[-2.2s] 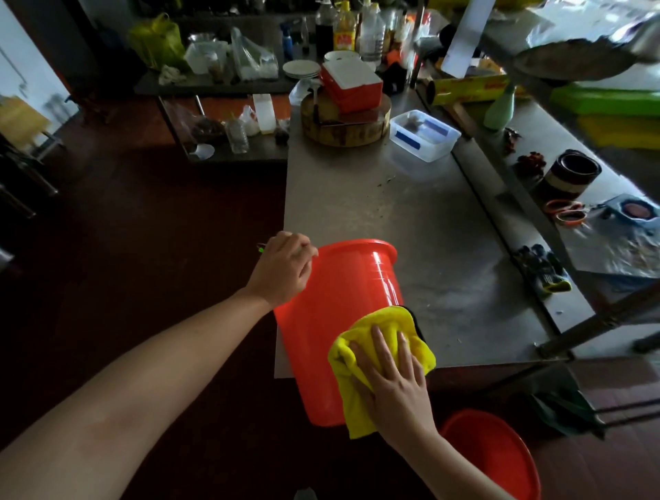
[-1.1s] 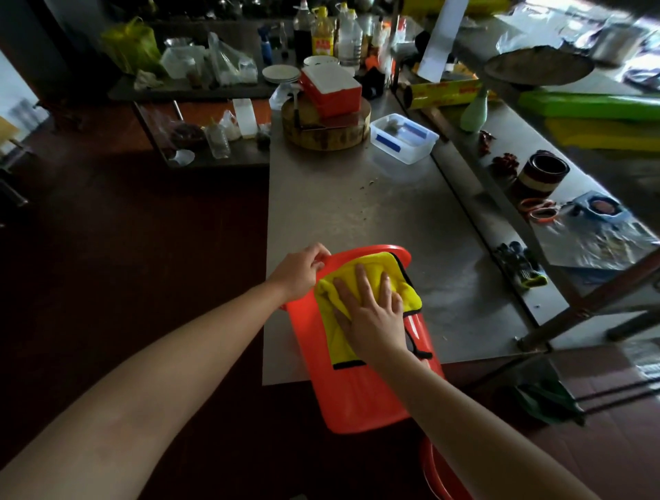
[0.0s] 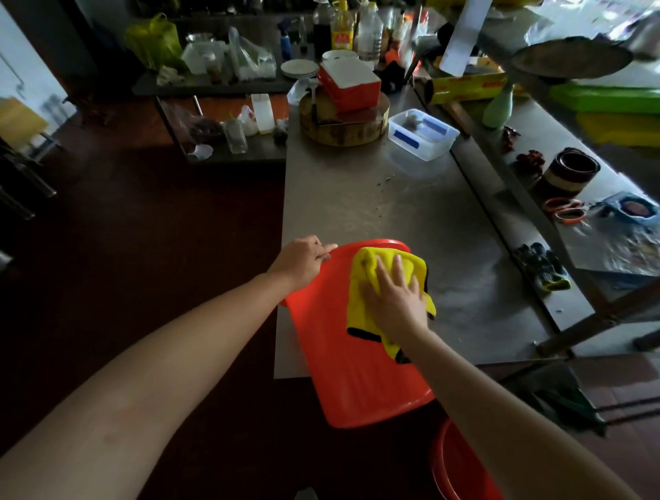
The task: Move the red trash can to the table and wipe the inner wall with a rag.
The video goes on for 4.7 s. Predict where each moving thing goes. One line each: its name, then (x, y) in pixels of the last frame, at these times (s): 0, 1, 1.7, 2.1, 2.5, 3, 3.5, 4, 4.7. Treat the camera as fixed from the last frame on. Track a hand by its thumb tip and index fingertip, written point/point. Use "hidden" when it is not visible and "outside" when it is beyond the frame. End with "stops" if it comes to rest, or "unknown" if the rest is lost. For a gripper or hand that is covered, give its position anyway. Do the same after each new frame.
red plastic bucket: (356, 332) (350, 333) (350, 333) (362, 335) (361, 336) (368, 334) (373, 330) (370, 333) (358, 332)
yellow rag with black trim: (390, 297) (389, 305) (404, 328) (382, 332) (389, 341) (418, 348) (387, 354) (419, 365) (357, 291)
left hand: (328, 254)/(331, 244) (319, 257)/(320, 252) (312, 260)/(310, 263) (325, 256)/(324, 256) (324, 256)/(322, 256) (338, 339)/(362, 283) (335, 333)/(361, 281) (339, 305)/(357, 260) (303, 265)/(326, 249)
right hand: (362, 285)/(376, 257) (363, 299)/(374, 269) (394, 318)/(403, 291) (348, 347)/(352, 311) (365, 358)/(371, 320) (397, 345)/(407, 310) (365, 387)/(364, 345) (395, 371)/(405, 333) (322, 298)/(324, 268)

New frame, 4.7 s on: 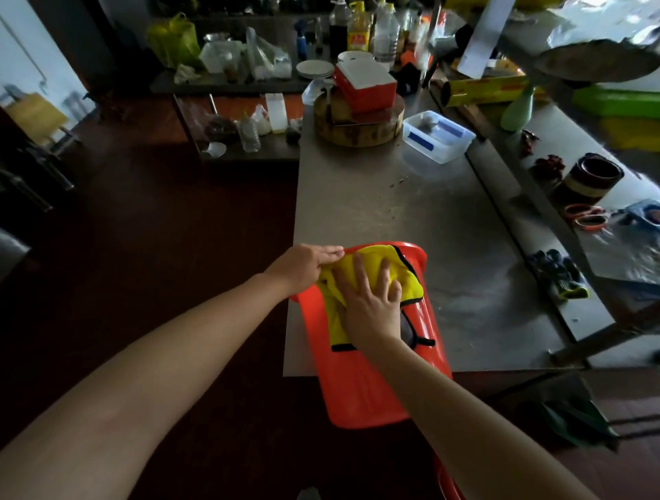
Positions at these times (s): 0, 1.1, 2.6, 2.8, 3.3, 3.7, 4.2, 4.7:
red plastic bucket: (371, 334) (368, 330) (343, 345) (340, 349) (356, 354) (389, 343) (383, 337) (383, 337)
yellow rag with black trim: (371, 293) (377, 289) (378, 352) (378, 376) (383, 369) (391, 318) (373, 309) (390, 304)
left hand: (318, 265)/(340, 250) (312, 270)/(330, 253) (305, 271)/(314, 263) (307, 274)/(314, 259) (358, 263)/(361, 260) (345, 267)/(351, 259) (378, 250)/(373, 249) (389, 246)/(374, 252)
right hand: (335, 298)/(338, 268) (351, 296)/(352, 269) (360, 365)/(364, 326) (361, 399)/(364, 352) (365, 385)/(367, 340) (358, 323)/(360, 294) (339, 321)/(343, 289) (359, 305)/(369, 273)

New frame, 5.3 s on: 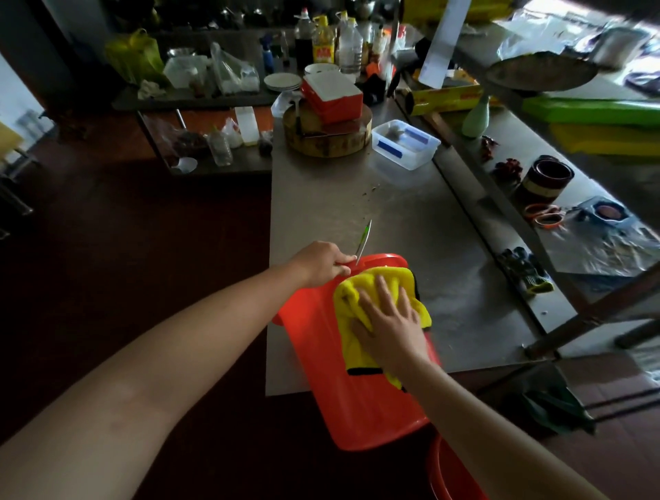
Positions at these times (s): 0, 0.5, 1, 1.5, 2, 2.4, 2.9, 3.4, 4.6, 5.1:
red plastic bucket: (356, 348) (357, 349) (355, 355) (360, 358) (350, 358) (359, 360) (350, 361) (362, 357) (361, 354) (358, 349)
yellow rag with black trim: (381, 318) (368, 316) (398, 330) (344, 347) (406, 353) (349, 369) (396, 373) (349, 380) (360, 340) (355, 347)
left hand: (350, 268)/(352, 253) (339, 269)/(346, 257) (338, 272)/(344, 258) (335, 274)/(345, 261) (328, 277)/(335, 263) (329, 282)/(339, 260) (321, 311)/(330, 271) (322, 304)/(335, 267) (302, 284)/(338, 266) (303, 281)/(337, 264)
right hand: (351, 322)/(358, 289) (349, 328)/(347, 293) (385, 314)/(398, 292) (314, 374)/(312, 337) (396, 341)/(407, 315) (319, 404)/(318, 362) (374, 379)/(382, 338) (324, 423)/(316, 381) (329, 364)/(327, 327) (325, 375)/(324, 337)

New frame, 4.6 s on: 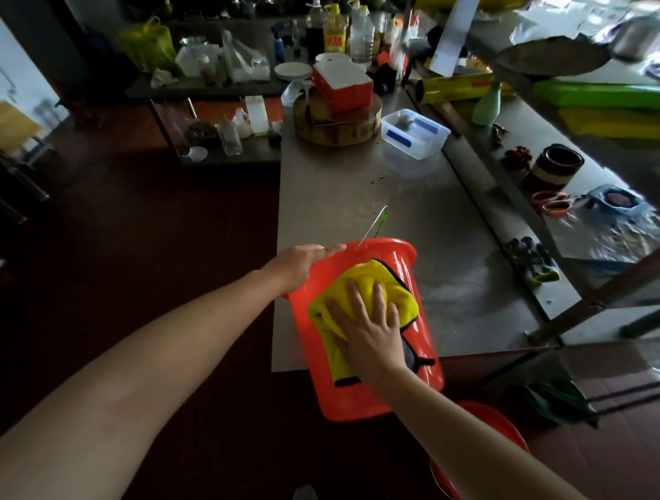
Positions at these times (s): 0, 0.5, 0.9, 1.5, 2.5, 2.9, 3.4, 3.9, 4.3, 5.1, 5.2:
red plastic bucket: (363, 328) (360, 323) (358, 323) (357, 325) (354, 320) (350, 320) (347, 320) (345, 322) (340, 322) (347, 320) (355, 319)
yellow rag with black trim: (363, 314) (358, 321) (360, 350) (375, 344) (380, 349) (374, 342) (377, 304) (393, 350) (391, 348) (407, 358) (412, 360)
left hand: (308, 261)/(343, 244) (309, 258)/(342, 242) (303, 262)/(336, 243) (302, 266)/(334, 247) (308, 256)/(323, 246) (347, 242)/(365, 229) (339, 239)/(360, 231) (343, 253)/(366, 234) (341, 299)/(350, 278) (337, 376)/(325, 336) (342, 376)/(326, 337)
right hand: (332, 335)/(331, 302) (328, 346)/(328, 311) (339, 387)/(331, 348) (348, 365)/(349, 329) (351, 364)/(359, 328) (345, 348)/(356, 311) (353, 299)/(364, 270) (374, 351)/(382, 316) (371, 349)/(379, 312) (394, 349)/(406, 317) (398, 351)/(412, 318)

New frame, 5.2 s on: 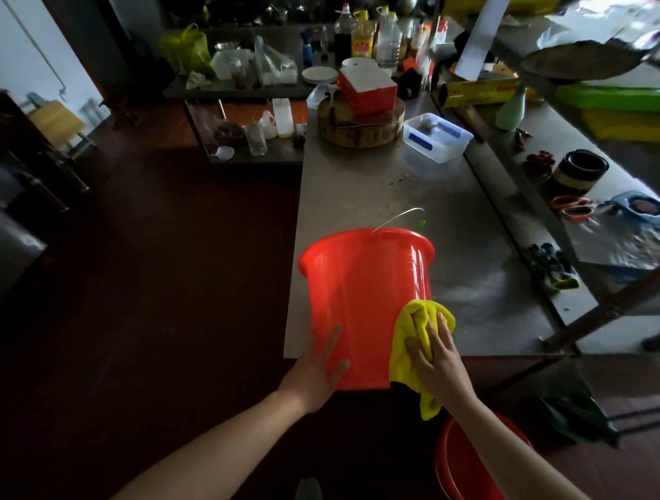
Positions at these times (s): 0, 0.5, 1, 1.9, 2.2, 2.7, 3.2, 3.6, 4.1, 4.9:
red plastic bucket: (366, 307) (381, 304) (384, 304) (349, 278) (351, 301) (351, 323) (355, 323) (355, 319) (364, 312) (364, 310)
yellow rag with black trim: (420, 349) (436, 351) (439, 285) (358, 220) (337, 242) (344, 254) (347, 262) (367, 260) (361, 263) (363, 271)
left hand: (350, 360)/(337, 323) (349, 342)/(328, 317) (351, 321)/(328, 282) (315, 247)/(298, 272) (305, 266)/(294, 296) (302, 276)/(294, 269) (334, 351)/(304, 292) (332, 342)/(305, 289) (345, 332)/(316, 280) (348, 334)/(315, 280)
right hand: (407, 340)/(422, 310) (422, 347)/(436, 316) (419, 258)/(426, 247) (332, 220)/(341, 191) (312, 240)/(319, 224) (324, 270)/(322, 248) (307, 275)/(315, 253) (336, 263)/(344, 245) (326, 262)/(334, 248) (328, 278)/(334, 257)

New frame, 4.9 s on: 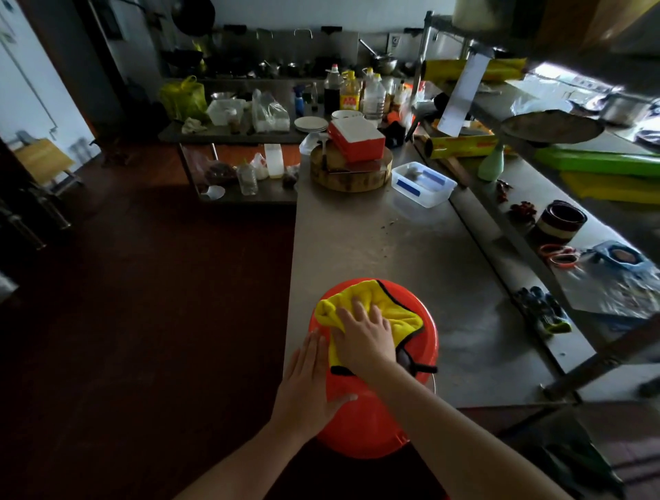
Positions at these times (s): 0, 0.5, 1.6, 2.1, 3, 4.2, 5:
red plastic bucket: (371, 366) (374, 365) (380, 357) (381, 355) stops
yellow rag with black trim: (368, 323) (410, 328) (385, 345) (412, 348) (381, 316) (403, 350) (404, 326)
left hand: (356, 393)/(320, 334) (361, 393)/(323, 333) (350, 373)/(331, 328) (367, 378)/(332, 324) (368, 375)/(333, 324) (364, 370)/(333, 325) (368, 376)/(333, 324)
right hand: (333, 330)/(338, 308) (378, 331)/(384, 311) (352, 356)/(349, 327) (380, 358)/(379, 330) (359, 331)/(344, 305) (368, 357)/(365, 332) (371, 330)/(369, 309)

